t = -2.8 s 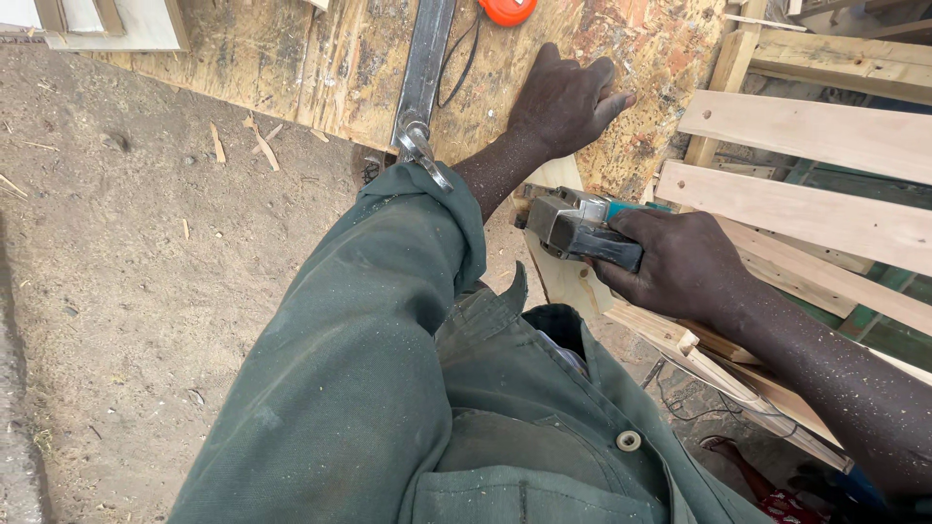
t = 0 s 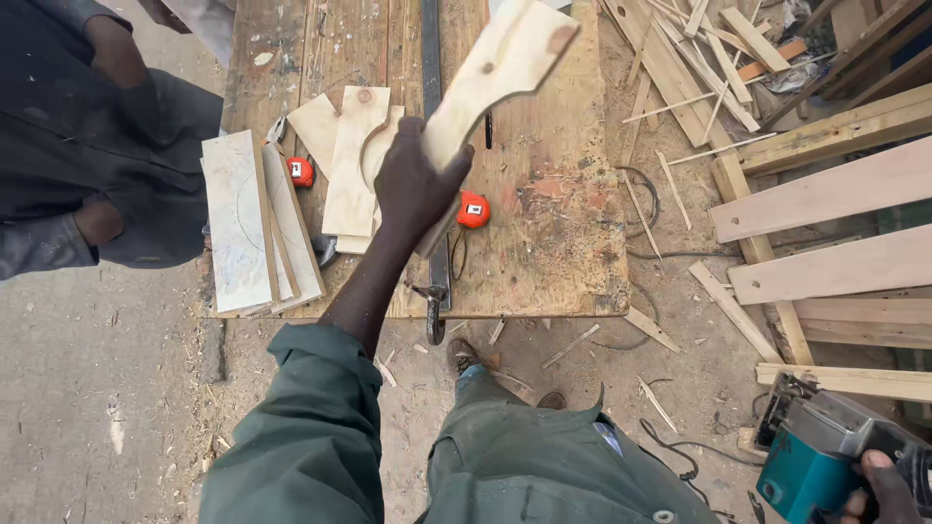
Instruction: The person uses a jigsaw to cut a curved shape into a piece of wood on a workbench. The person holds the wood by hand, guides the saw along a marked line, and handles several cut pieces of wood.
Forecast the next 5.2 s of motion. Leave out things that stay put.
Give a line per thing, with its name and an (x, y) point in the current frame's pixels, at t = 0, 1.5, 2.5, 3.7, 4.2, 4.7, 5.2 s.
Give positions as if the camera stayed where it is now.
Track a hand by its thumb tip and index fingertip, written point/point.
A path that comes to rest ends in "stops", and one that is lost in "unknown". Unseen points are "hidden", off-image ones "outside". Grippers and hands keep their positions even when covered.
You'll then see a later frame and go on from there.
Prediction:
teal and silver jigsaw: hidden (786, 433) (666, 388) (650, 369) (648, 368) (644, 364) (638, 361)
pale board with curved cutout: (488, 84) (372, 180) stops
pale board with large round knot: hidden (364, 170) (577, 301) stops
left hand: (468, 151)/(431, 146) (357, 225)/(365, 222) (543, 259)/(526, 266) (554, 258)/(535, 257) (549, 259)/(534, 265) stops

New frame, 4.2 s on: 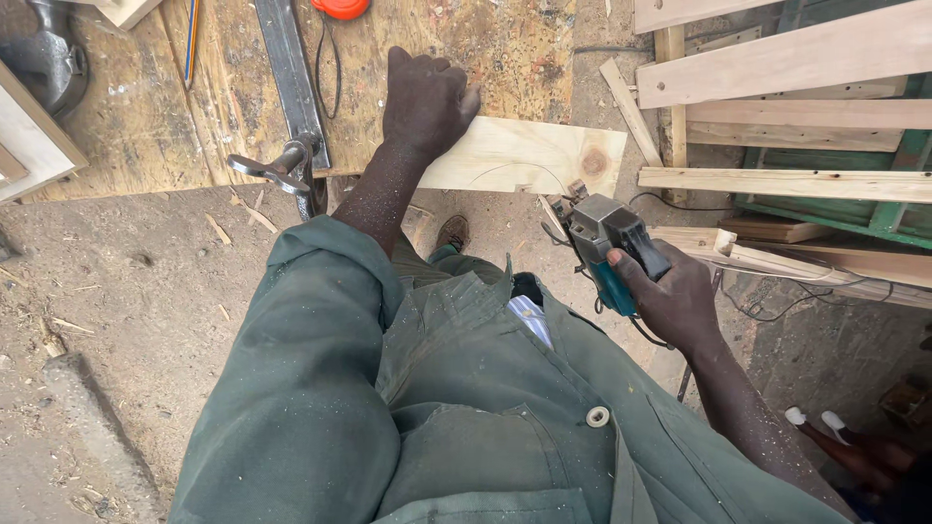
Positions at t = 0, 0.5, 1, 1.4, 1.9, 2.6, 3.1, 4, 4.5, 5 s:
teal and silver jigsaw: (612, 250) (608, 246) (603, 246) (619, 258) (703, 304) (698, 269) (644, 252) (614, 262) (613, 254) (607, 253)
pale board with large round knot: (517, 154) (518, 154) (516, 154) (516, 156) (516, 168) (500, 97) stops
left hand: (477, 86)/(455, 96) (469, 93)/(460, 101) (476, 92)/(460, 99) (497, 89)/(469, 88) (502, 159)/(492, 131) (567, 184)/(551, 176) (562, 160)/(571, 159) (552, 171)/(550, 165) (540, 171)/(544, 155) (532, 180)/(543, 174)
right hand: (618, 252)/(645, 284) (616, 249)/(646, 282) (612, 249)/(643, 283) (632, 259)/(646, 287) (730, 298)/(734, 338) (771, 275)/(736, 283) (733, 271)/(678, 266) (694, 275)/(644, 277) (705, 270)/(654, 274) (696, 267)/(648, 277)

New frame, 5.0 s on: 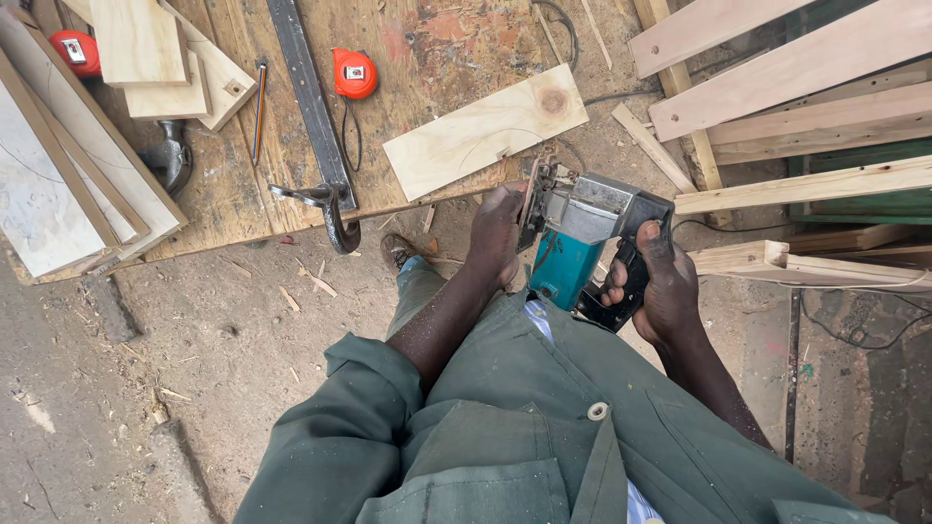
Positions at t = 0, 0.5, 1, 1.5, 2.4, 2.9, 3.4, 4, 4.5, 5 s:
teal and silver jigsaw: (587, 236) (582, 238) (580, 241) (578, 241) (580, 248) (633, 252) (617, 265) (593, 262) (575, 253) (560, 236)
pale board with large round knot: (486, 131) (486, 131) (486, 131) (486, 131) (486, 131) (486, 127) (512, 169) (516, 178) stops
left hand: (518, 190)/(528, 184) (517, 192)/(522, 192) (518, 183)/(522, 185) (513, 184)/(517, 182) (516, 182)/(523, 184) (453, 158)/(457, 159) (491, 133)/(481, 130) (451, 115)/(436, 119) (451, 113)/(437, 119) (462, 108)/(442, 114)
right hand: (649, 223)/(617, 244) (643, 224)/(612, 248) (641, 222)/(607, 249) (640, 224)/(605, 249) (644, 238)/(612, 257) (667, 245)/(652, 259) (636, 258)/(653, 282) (602, 255)/(619, 280) (580, 244)/(593, 266) (568, 229)/(569, 269)

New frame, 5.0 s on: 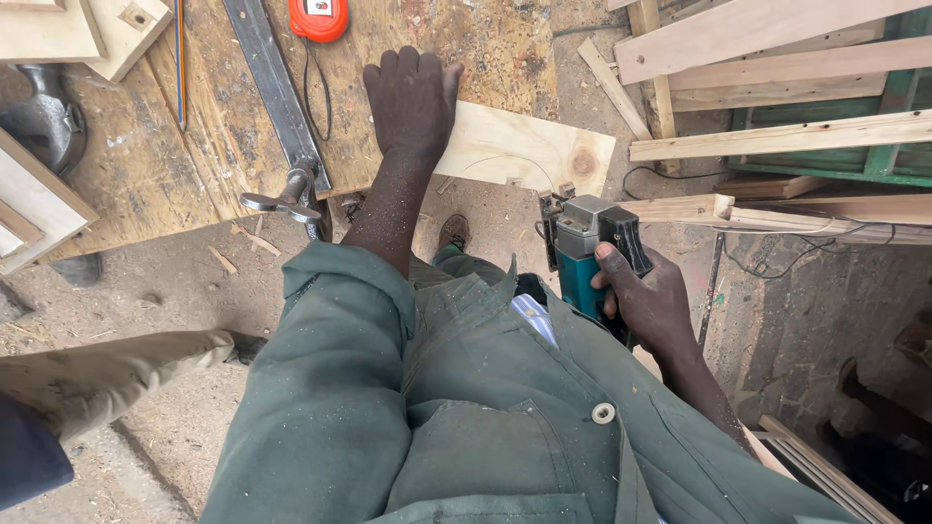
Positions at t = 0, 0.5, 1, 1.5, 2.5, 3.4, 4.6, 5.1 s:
teal and silver jigsaw: (591, 250) (592, 234) (593, 225) (599, 223) (590, 233) (588, 228) (584, 208) (577, 201)
left hand: (458, 70)/(432, 76) (453, 61)/(435, 69) (453, 62)/(436, 69) (456, 61)/(438, 70) (476, 75)/(462, 69) (487, 70)/(472, 70) stops
right hand: (603, 245)/(599, 287) (600, 233)/(599, 276) (602, 221)/(610, 264) (605, 222)/(629, 256) (596, 234)/(629, 267) (594, 233)/(619, 259) (595, 224)/(606, 218) (593, 222)/(601, 201)

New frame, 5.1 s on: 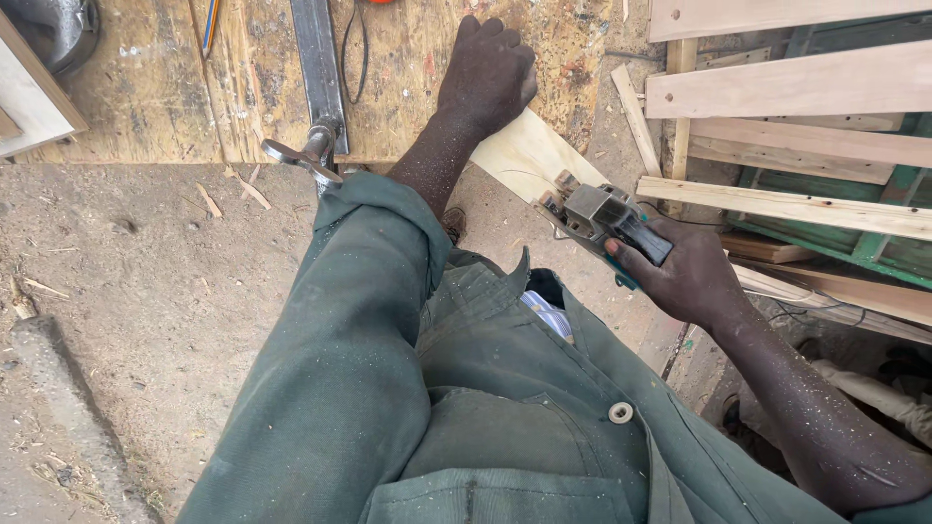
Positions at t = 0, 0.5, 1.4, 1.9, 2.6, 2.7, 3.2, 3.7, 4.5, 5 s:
teal and silver jigsaw: (601, 223) (593, 213) (585, 202) (580, 198) (573, 195) (573, 195) (563, 191) (552, 188) (544, 182) (539, 180)
pale board with large round knot: (533, 160) (533, 160) (530, 157) (530, 157) (529, 150) (529, 150) (526, 151) (523, 147) stops
right hand: (614, 247)/(624, 227) (608, 242)/(627, 235) (600, 233)/(623, 224) (596, 228)/(625, 215) (588, 226)/(617, 213) (588, 225)/(618, 214) (583, 221)/(605, 207) (576, 218)/(591, 196) (567, 212)/(592, 192) (561, 212)/(591, 193)

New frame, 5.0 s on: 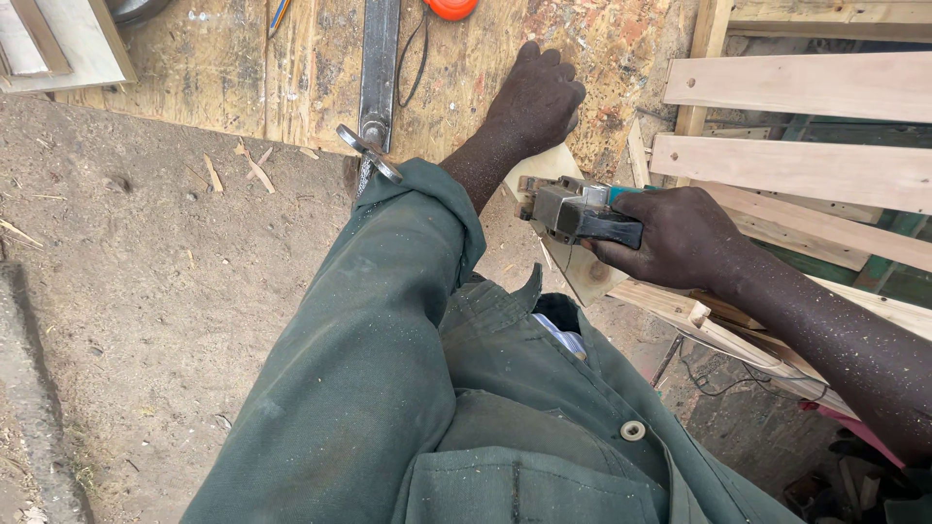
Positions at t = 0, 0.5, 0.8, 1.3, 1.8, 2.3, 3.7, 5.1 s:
teal and silver jigsaw: (578, 211) (572, 212) (571, 210) (578, 221) (677, 378) (726, 435) (696, 397) (665, 359)
pale board with large round knot: (549, 175) (549, 174) (548, 175) (547, 173) (562, 205) (574, 214) outside outside
pale board with pencilled arc: hidden hidden hidden hidden outside outside outside (589, 206)
left hand: (579, 112)/(572, 96) (577, 114)/(572, 97) (578, 112)/(573, 98) (580, 116)/(571, 101) (592, 157)/(593, 137) (565, 227)/(591, 179) outside (572, 140)/(552, 135)
right hand: (595, 245)/(625, 232) (589, 245)/(614, 223) (585, 245)/(611, 223) (573, 273)/(598, 237) (687, 406)/(685, 408) (749, 432)/(724, 484) (723, 387)/(709, 438) (686, 354)/(678, 382)

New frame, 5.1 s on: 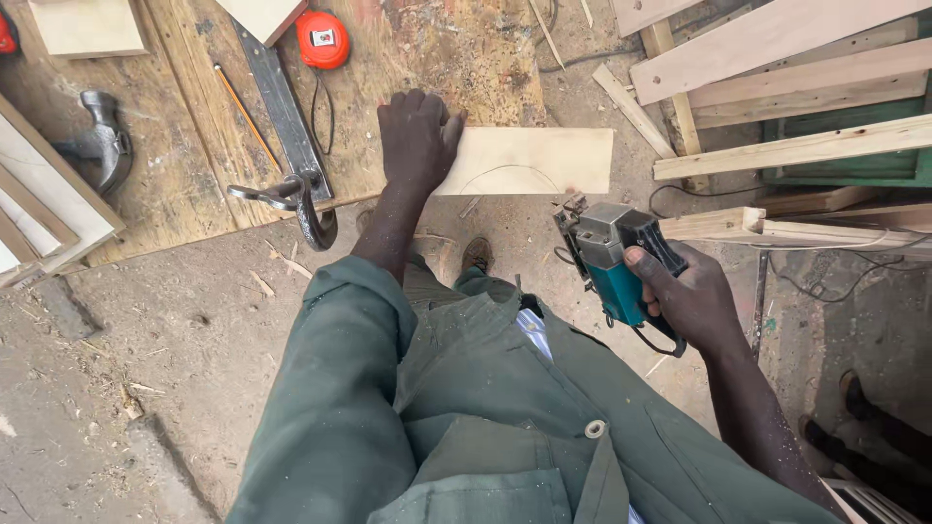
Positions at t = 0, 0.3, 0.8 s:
teal and silver jigsaw: (619, 262) (610, 252) (602, 248)
right hand: (632, 248)/(644, 279) (622, 242)/(637, 276) (611, 235)/(624, 264)

